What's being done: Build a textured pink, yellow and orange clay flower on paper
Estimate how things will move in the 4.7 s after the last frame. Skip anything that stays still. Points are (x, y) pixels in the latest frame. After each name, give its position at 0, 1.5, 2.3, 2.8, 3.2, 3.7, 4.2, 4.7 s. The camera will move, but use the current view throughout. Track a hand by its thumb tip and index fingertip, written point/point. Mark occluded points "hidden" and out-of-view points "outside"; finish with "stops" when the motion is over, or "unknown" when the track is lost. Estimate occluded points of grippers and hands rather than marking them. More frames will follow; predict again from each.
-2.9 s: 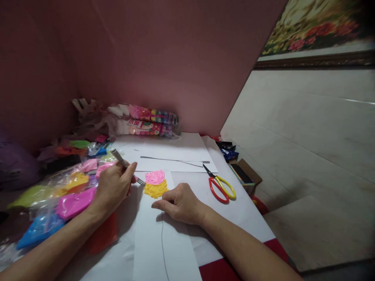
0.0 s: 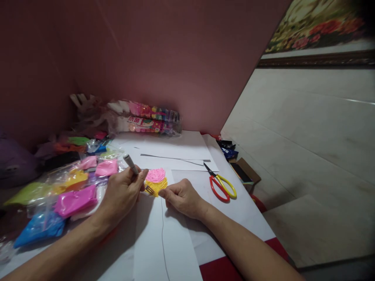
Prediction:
metal fork: (136, 172) (133, 171) (119, 165) (137, 173) (119, 165) (137, 205) (189, 165) (174, 170)
left hand: (149, 170)/(144, 182) (145, 170)/(139, 183) (134, 163)/(131, 173) (151, 172)/(145, 184) (137, 164)/(134, 173) (157, 194)/(164, 191) unknown
right hand: (159, 191)/(170, 208) (159, 190)/(170, 208) (164, 184)/(170, 203) (165, 181)/(170, 202) (168, 178)/(171, 200) (170, 188)/(165, 175) (175, 170)/(177, 179) (163, 178)/(165, 182)

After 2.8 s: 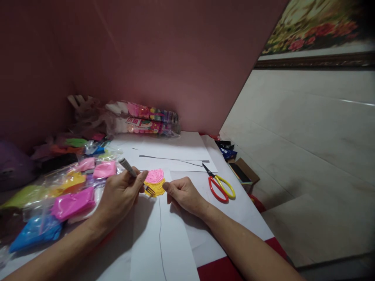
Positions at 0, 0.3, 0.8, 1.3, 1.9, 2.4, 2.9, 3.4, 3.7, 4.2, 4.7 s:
metal fork: (135, 175) (117, 167) (135, 207) (187, 166) (172, 171) (173, 170) (175, 168) (173, 170) (173, 169) (176, 167) (174, 170)
left hand: (149, 173)/(144, 186) (135, 166)/(132, 175) (155, 195)/(162, 192) unknown
right hand: (163, 182)/(169, 203) (166, 180)/(170, 201) (169, 189)/(164, 176) (173, 171)/(175, 180) (162, 179)/(163, 183) (163, 179)/(164, 184) (167, 175)/(169, 180) (163, 177)/(165, 182) (163, 177)/(164, 182) (168, 173)/(169, 179) (164, 178)/(166, 182)

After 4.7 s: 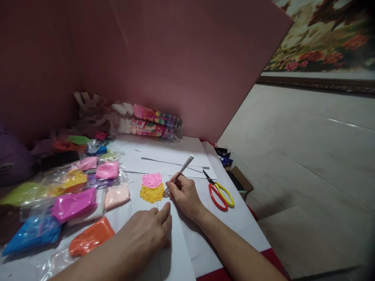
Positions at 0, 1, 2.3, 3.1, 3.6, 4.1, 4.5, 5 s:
metal fork: (178, 175) (178, 175) (179, 175) (182, 173) (183, 173) (193, 170) (179, 173) (177, 173)
right hand: (168, 182)/(170, 187) (169, 184)/(171, 189) (170, 182)/(172, 187) (174, 179)/(175, 185) (175, 177)/(177, 185) (183, 171)/(181, 178) (171, 178)/(170, 183) (170, 179)/(169, 184)

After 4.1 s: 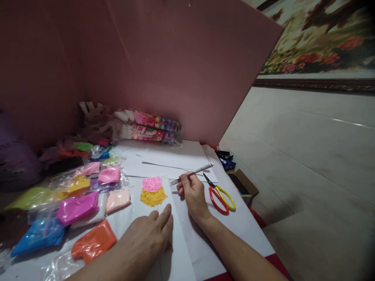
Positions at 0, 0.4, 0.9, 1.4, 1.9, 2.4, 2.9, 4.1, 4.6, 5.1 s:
metal fork: (192, 173) (179, 176) (175, 176) (178, 174) (177, 175) (178, 174) (191, 171) (179, 191) stops
bag of orange clay: (94, 242) (94, 242) (94, 242) (94, 242) (94, 242) (94, 242) (94, 242) (94, 242) (94, 242) (111, 226)
left hand: (160, 232)/(173, 221) (158, 231)/(172, 218) (160, 232)/(172, 218) (160, 232)/(171, 219) (160, 231)/(172, 218) (160, 232)/(172, 218) (159, 234)/(173, 217) (122, 156)/(117, 163) unknown
right hand: (182, 174)/(180, 181) (171, 181)/(169, 186) (169, 182)/(168, 187) (173, 178)/(173, 185) (170, 180)/(170, 186) (173, 177)/(173, 184) (181, 174)/(179, 181) (175, 184)/(179, 195) stops

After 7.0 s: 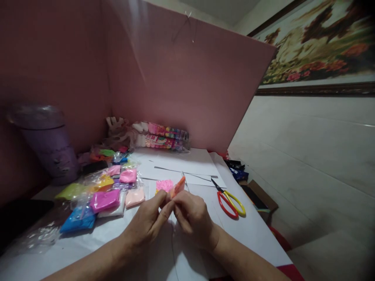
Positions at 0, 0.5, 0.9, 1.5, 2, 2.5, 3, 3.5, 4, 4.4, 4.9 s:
bag of orange clay: (178, 187) (162, 189) (163, 188) (155, 195) (166, 193) (163, 199) (163, 199) (161, 201) (159, 200) stops
left hand: (173, 204)/(169, 214) (170, 203)/(167, 214) (166, 201)/(161, 213) (168, 208)/(166, 221) (165, 184)/(166, 185) (165, 186)/(163, 194) (166, 187)/(165, 193) (166, 186)/(165, 197) (165, 186)/(163, 195) (164, 184)/(162, 193) (163, 182)/(159, 196)
right hand: (174, 207)/(171, 212) (175, 205)/(171, 211) (179, 201)/(175, 205) (170, 209)/(155, 199) (178, 200)/(170, 183) (176, 203)/(168, 201) (174, 202)/(168, 195) (175, 205)/(168, 202) (173, 204)/(165, 201) (169, 207)/(164, 201) (170, 204)/(163, 199)

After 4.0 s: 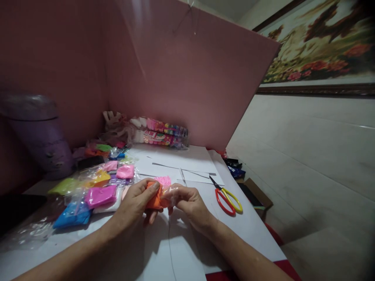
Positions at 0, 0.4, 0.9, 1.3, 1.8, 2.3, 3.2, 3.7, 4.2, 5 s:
bag of orange clay: (156, 197) (157, 194) (157, 194) (157, 198) (157, 199) (158, 194) (160, 182) (154, 190) (156, 188) (161, 192)
left hand: (162, 182)/(161, 191) (161, 180)/(160, 190) (160, 179)/(156, 192) (163, 181)/(157, 193) (161, 184)/(157, 196) (164, 181)/(160, 189) (165, 200)/(162, 206) (167, 211)/(167, 219) (167, 202)/(165, 212) (168, 191)/(163, 190)
right hand: (171, 201)/(163, 198) (166, 204)/(162, 197) (167, 200)/(161, 195) (167, 202)/(158, 201) (165, 205)/(159, 203) (167, 198)/(165, 205) (169, 202)/(159, 195) (166, 204)/(161, 205) (169, 200)/(161, 203) (171, 199)/(162, 197)

